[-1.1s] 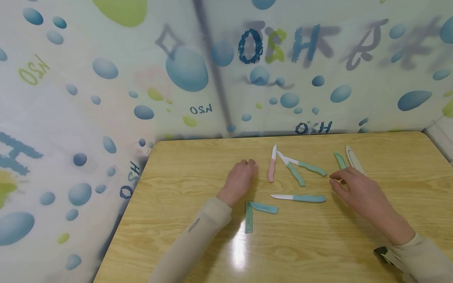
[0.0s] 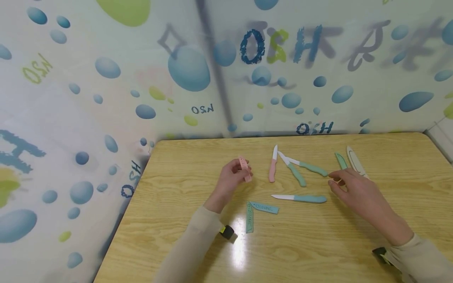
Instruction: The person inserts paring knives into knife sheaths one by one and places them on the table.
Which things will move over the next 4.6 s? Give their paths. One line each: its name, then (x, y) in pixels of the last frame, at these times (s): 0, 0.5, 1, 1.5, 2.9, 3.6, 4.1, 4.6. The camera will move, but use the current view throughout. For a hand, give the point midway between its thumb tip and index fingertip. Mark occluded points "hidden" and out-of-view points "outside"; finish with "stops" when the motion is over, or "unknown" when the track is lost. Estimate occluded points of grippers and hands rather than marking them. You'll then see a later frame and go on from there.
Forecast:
pink knife sheath: (245, 169) (240, 175) (236, 176) (233, 178) (233, 179) (235, 179) (237, 179) (242, 179)
pink-handled paring knife: (273, 164) (273, 164) (273, 164) (273, 164) (271, 162) (273, 162) (282, 169) (285, 178)
left hand: (246, 166) (240, 170) (232, 169) (229, 171) (231, 172) (231, 173) (234, 172) (238, 172)
right hand: (325, 180) (312, 179) (287, 174) (273, 167) (270, 169) (272, 167) (278, 171) (282, 182)

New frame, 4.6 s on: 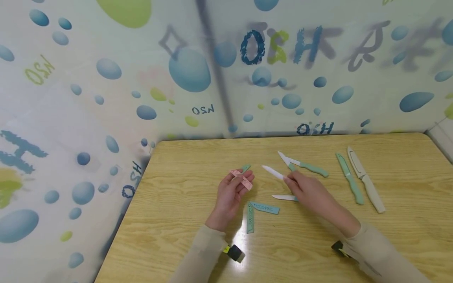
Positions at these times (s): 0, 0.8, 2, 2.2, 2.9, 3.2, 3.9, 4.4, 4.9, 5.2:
pink knife sheath: (242, 179) (253, 179) (259, 179) (259, 179) (261, 180) stops
pink-handled paring knife: (285, 178) (291, 197) (291, 203) (291, 203) (288, 202) (287, 201) (284, 199) (283, 198) stops
left hand: (239, 172) (250, 172) (257, 173) (257, 173) (259, 174) stops
right hand: (283, 183) (287, 201) (286, 207) (286, 207) (283, 205) (282, 204) (279, 202) (278, 200) stops

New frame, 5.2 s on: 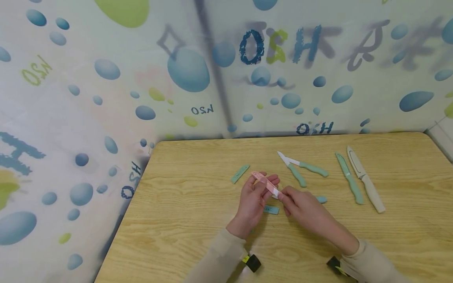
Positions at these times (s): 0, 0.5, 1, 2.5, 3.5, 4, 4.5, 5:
pink knife sheath: (264, 182) (267, 182) (268, 183) (308, 164) (332, 164) stops
pink-handled paring knife: (281, 196) (281, 195) (283, 194) (323, 180) (339, 177) (338, 179) (335, 174) (335, 174)
left hand: (262, 175) (264, 176) (265, 177) (248, 173) (237, 173) (233, 173) (228, 172) (223, 164)
right hand: (276, 199) (276, 199) (278, 198) (318, 184) (337, 185) (337, 187) (339, 180) (332, 177)

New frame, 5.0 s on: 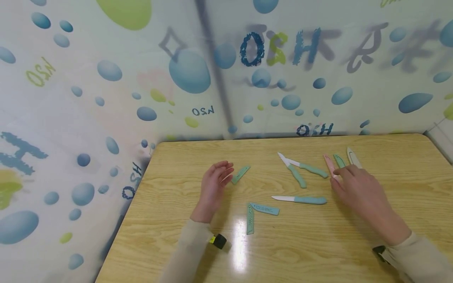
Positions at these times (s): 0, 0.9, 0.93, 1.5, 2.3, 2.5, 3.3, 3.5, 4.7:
green knife sheath: (241, 175) (241, 175) (241, 175) (247, 169) (244, 168) (242, 166) (238, 169) (238, 170) (233, 178)
left hand: (223, 165) (239, 166) (240, 166) (239, 170) (238, 169) (239, 166) (235, 162) (234, 162) (228, 169)
right hand: (332, 178) (326, 182) (326, 182) (325, 183) (324, 183) (324, 183) (320, 183) (319, 184) (296, 172)

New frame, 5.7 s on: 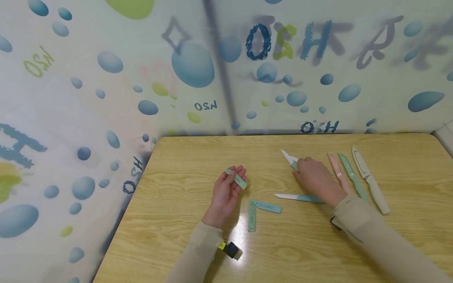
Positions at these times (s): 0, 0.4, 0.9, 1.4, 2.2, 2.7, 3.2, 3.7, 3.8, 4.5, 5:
green knife sheath: (237, 178) (237, 178) (237, 179) (239, 179) (247, 180) (253, 181) (256, 181) stops
green-handled paring knife: (295, 167) (295, 166) (297, 167) (308, 171) (310, 187) (302, 195) (297, 199) (296, 200) (296, 200) (295, 200) (292, 199)
left hand: (230, 169) (230, 169) (231, 169) (233, 169) (241, 170) (247, 171) (250, 172) stops
right hand: (295, 172) (296, 173) (297, 171) (306, 173) (306, 189) (298, 197) (292, 201) (292, 202) (291, 203) (290, 202) (287, 202)

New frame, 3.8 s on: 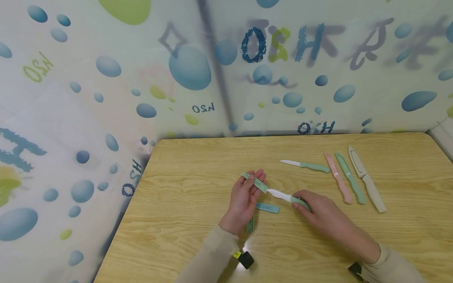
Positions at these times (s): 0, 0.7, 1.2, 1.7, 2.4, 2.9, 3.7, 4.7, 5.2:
green knife sheath: (256, 182) (256, 183) (256, 182) (257, 180) (260, 180) (262, 180) (261, 178) (266, 180) (265, 180)
green-handled paring knife: (293, 200) (292, 200) (289, 199) (287, 197) (285, 195) (284, 194) stops
left hand: (250, 173) (250, 173) (250, 172) (250, 172) (255, 172) (257, 172) (256, 170) (260, 172) (260, 172)
right hand: (289, 202) (287, 202) (285, 202) (283, 200) (281, 198) (280, 196) stops

